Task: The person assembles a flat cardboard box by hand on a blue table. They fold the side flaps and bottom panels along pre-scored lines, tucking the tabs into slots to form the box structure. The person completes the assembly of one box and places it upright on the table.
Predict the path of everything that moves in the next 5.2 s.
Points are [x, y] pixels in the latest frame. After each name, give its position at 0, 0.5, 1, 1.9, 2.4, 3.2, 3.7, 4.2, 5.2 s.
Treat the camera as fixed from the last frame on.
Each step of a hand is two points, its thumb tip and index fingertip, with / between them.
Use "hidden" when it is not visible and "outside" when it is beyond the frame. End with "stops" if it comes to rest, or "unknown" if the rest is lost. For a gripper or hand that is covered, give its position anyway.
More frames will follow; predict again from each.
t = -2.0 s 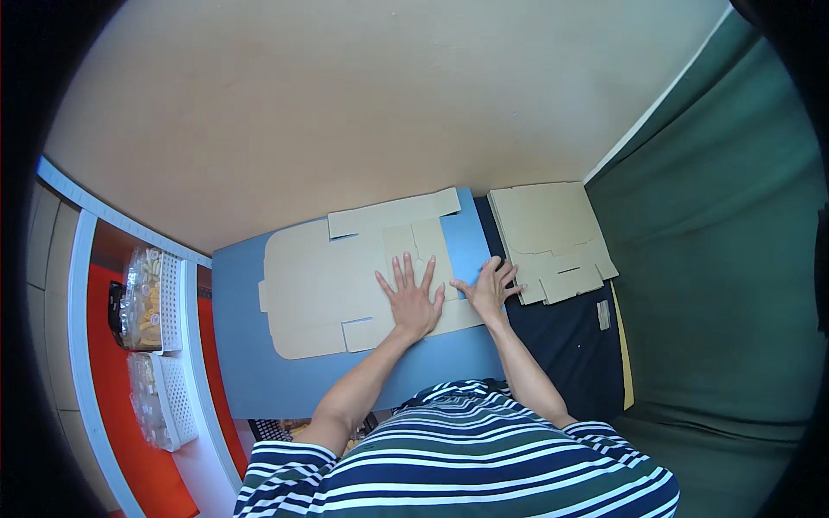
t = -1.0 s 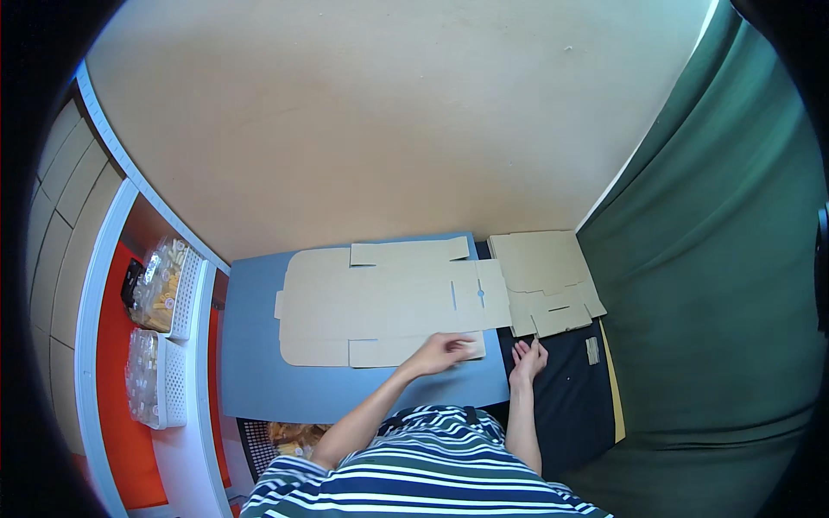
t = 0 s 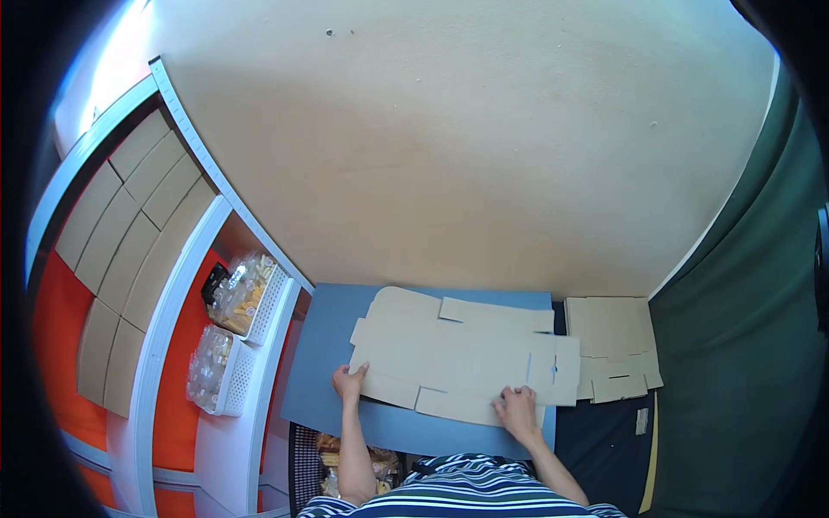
flat brown cardboard box blank: [466, 359] [481, 372] [497, 370] [507, 366] [450, 315] [461, 321] [465, 344] [458, 331] [437, 368]
left hand: [365, 365]/[346, 367] [414, 388]/[411, 369] [483, 441]/[478, 394] [457, 380]/[446, 375] [404, 297]/[404, 292] [469, 303]/[470, 301] [423, 300]/[428, 302] [448, 295]/[452, 296] [384, 324]/[389, 319]
right hand: [493, 406]/[501, 396] [462, 355]/[462, 333] [541, 337]/[534, 336] [454, 369]/[442, 354] [440, 287]/[445, 284] [483, 305]/[495, 302] [516, 316]/[525, 312] [492, 307]/[496, 303] [507, 330]/[506, 323]

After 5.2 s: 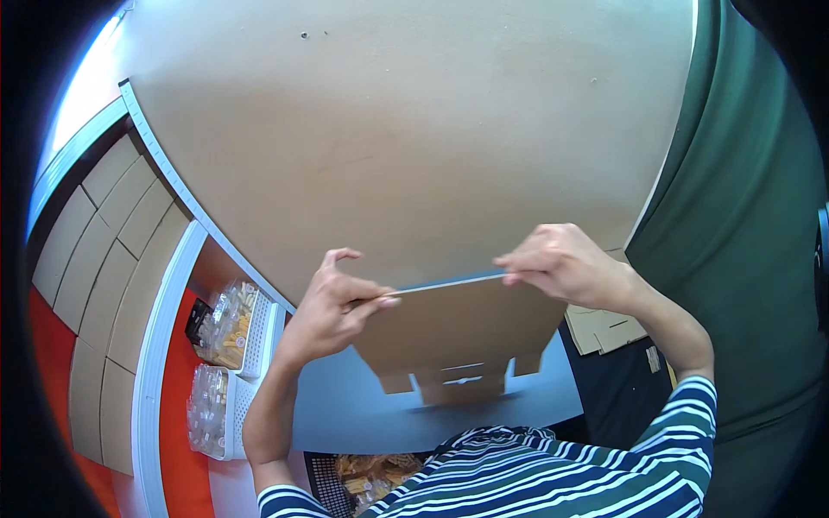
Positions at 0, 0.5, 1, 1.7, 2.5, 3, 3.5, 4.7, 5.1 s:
flat brown cardboard box blank: [457, 333] [456, 320] [472, 315] [512, 308] [507, 339] [474, 346] [480, 340] stops
left hand: [393, 299]/[396, 295] [397, 298]/[403, 289] [449, 303]/[448, 299] [434, 315]/[439, 323] [445, 362]/[439, 368] [398, 411]/[393, 402] [420, 397]/[406, 390] [406, 392]/[398, 371] [409, 391]/[402, 370]
right hand: [515, 276]/[512, 272] [508, 287]/[517, 282] [508, 295]/[517, 289] [475, 255]/[467, 242] [514, 318]/[506, 317] [423, 403]/[418, 384] [444, 392]/[442, 379] [425, 392]/[428, 357] [445, 388]/[446, 351]

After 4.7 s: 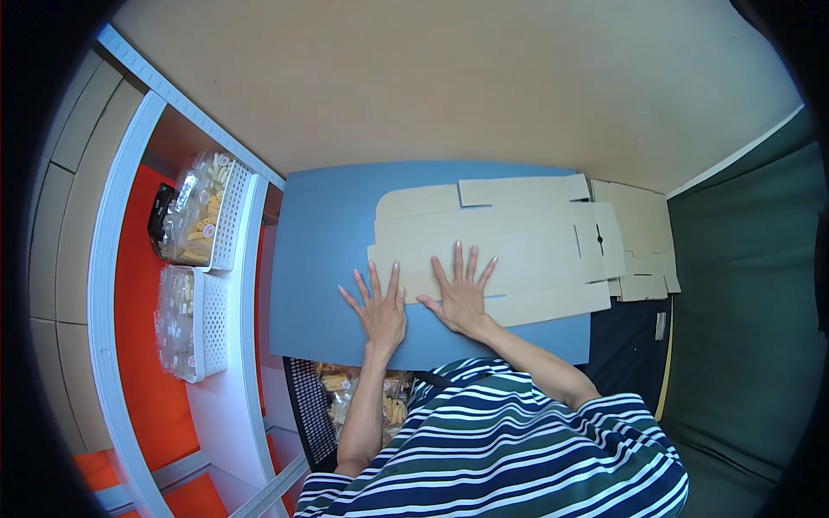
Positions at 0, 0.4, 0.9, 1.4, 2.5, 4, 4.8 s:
flat brown cardboard box blank: [495, 251] [494, 246] [497, 250] [499, 254] [512, 265] [506, 276] [511, 281]
left hand: [400, 292]/[394, 265] [404, 291]/[399, 264] [404, 287]/[401, 262] [400, 283]/[372, 255] [440, 274]/[430, 197] [456, 280]/[456, 250] [465, 294]/[461, 264]
right hand: [422, 296]/[433, 255] [446, 294]/[455, 251] [456, 291]/[447, 261] [431, 289]/[418, 265] [450, 314]/[464, 263] [478, 248]/[470, 235] [491, 254]/[474, 251]

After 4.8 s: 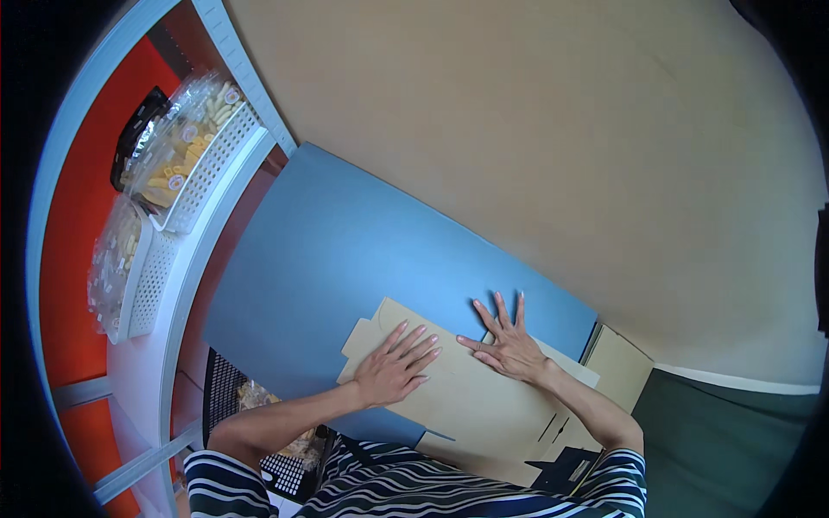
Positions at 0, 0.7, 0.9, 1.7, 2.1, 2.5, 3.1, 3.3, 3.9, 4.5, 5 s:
flat brown cardboard box blank: [477, 394] [472, 389] [474, 391] [473, 390] [475, 391] [472, 390] [474, 381] [474, 383] [469, 379] stops
left hand: [426, 381]/[438, 350] [424, 382]/[434, 355] [426, 382]/[435, 356] [426, 378]/[434, 350] [424, 376]/[434, 350] [424, 374]/[434, 349] [426, 360]/[435, 337] [386, 337]/[361, 305] [383, 365]/[367, 333] [350, 330]/[361, 309] [357, 350]/[358, 324]
right hand: [473, 356]/[457, 340] [427, 336]/[413, 319] [403, 319]/[391, 303] [427, 332]/[417, 315] [455, 346]/[450, 330] [477, 359]/[475, 344] [415, 403]/[446, 331] [414, 403]/[449, 332] [403, 367]/[380, 319] [398, 356]/[367, 323] [399, 359]/[371, 321]

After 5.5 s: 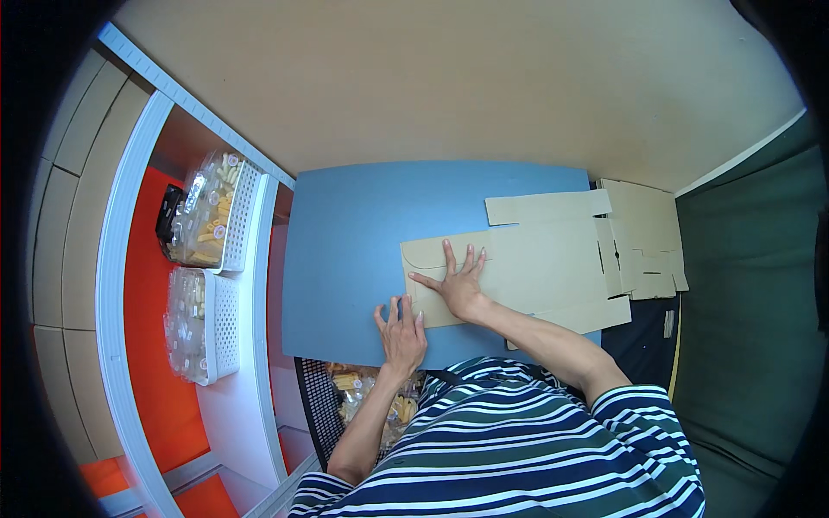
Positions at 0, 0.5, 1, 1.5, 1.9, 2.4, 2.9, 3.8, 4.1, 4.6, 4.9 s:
flat brown cardboard box blank: [514, 271] [514, 271] [516, 272] [516, 272] [514, 272] [521, 286] [517, 276] [550, 281] [547, 280] [544, 281] [533, 279]
left hand: [418, 317]/[407, 296] [423, 312]/[403, 293] [429, 296]/[408, 280] [410, 260]/[395, 260] [408, 253]/[398, 269] [412, 242]/[419, 257] [445, 208]/[436, 232] [585, 272]/[579, 268] [592, 289]/[582, 281] [566, 302]/[570, 283] [533, 322]/[562, 283]
right hand: [451, 293]/[412, 273] [445, 289]/[411, 274] [441, 289]/[409, 273] [442, 284]/[413, 265] [472, 308]/[448, 248] [460, 330]/[463, 260] [457, 318]/[470, 239] [580, 290]/[575, 270] [624, 298]/[598, 280] [590, 299]/[589, 295] [585, 293]/[581, 290]

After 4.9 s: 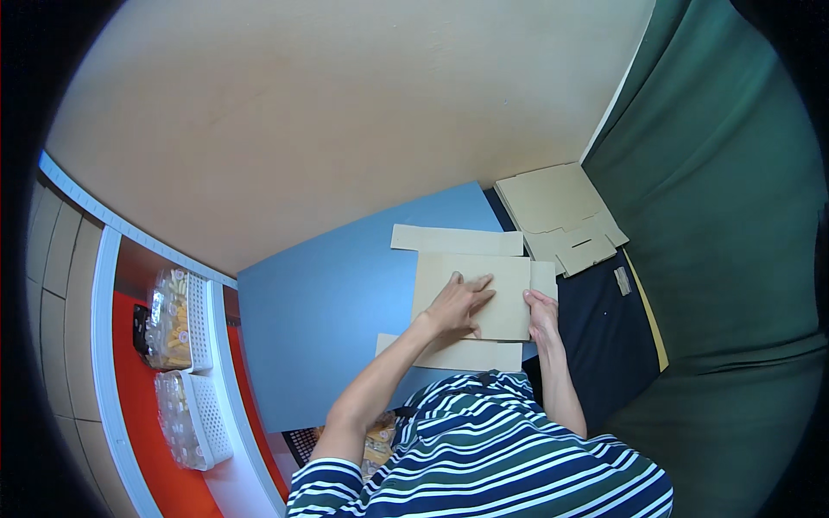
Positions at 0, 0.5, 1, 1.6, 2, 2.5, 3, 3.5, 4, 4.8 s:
flat brown cardboard box blank: [466, 298] [437, 299] stops
left hand: [478, 336]/[492, 290] [465, 329]/[446, 273] unknown
right hand: [524, 290]/[521, 289] [484, 277]/[487, 274] [465, 289]/[465, 263] [445, 306]/[444, 265] [458, 336]/[436, 273] [468, 342]/[429, 274] [469, 341]/[429, 271] [469, 340]/[427, 271] [472, 338]/[430, 272] [487, 331]/[444, 269]

